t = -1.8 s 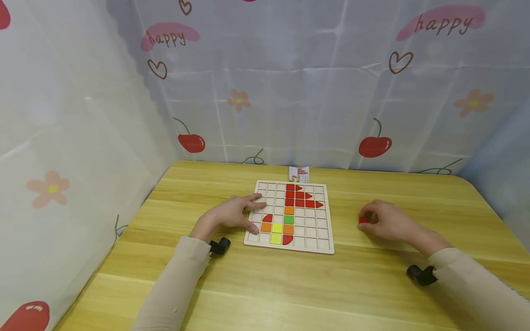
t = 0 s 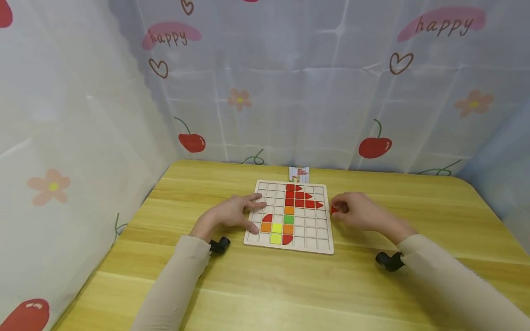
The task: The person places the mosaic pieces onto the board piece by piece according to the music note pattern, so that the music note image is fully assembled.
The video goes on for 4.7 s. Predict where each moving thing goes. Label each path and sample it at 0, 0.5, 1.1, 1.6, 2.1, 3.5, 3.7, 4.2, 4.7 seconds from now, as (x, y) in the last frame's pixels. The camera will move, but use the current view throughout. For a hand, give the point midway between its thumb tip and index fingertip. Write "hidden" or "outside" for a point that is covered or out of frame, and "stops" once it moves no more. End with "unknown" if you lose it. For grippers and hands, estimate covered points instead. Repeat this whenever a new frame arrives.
red quarter-circle mosaic piece: (335, 210) (304, 210) (283, 212) (277, 216) stops
right hand: (334, 213) (305, 212) (282, 215) (277, 218) (276, 216) (373, 226) (387, 228) (397, 232) (385, 232)

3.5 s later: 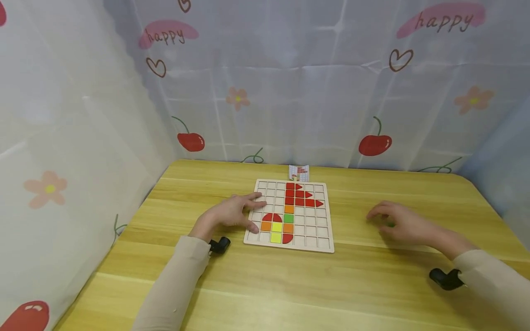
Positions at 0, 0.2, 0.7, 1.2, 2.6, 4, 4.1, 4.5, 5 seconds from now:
green quarter-circle mosaic piece: (392, 224) (392, 224) (397, 229) (386, 230) (297, 225) (265, 236) stops
right hand: (374, 224) (387, 226) (398, 230) (386, 230) (297, 227) (266, 237) (266, 237) (264, 238) (275, 240)

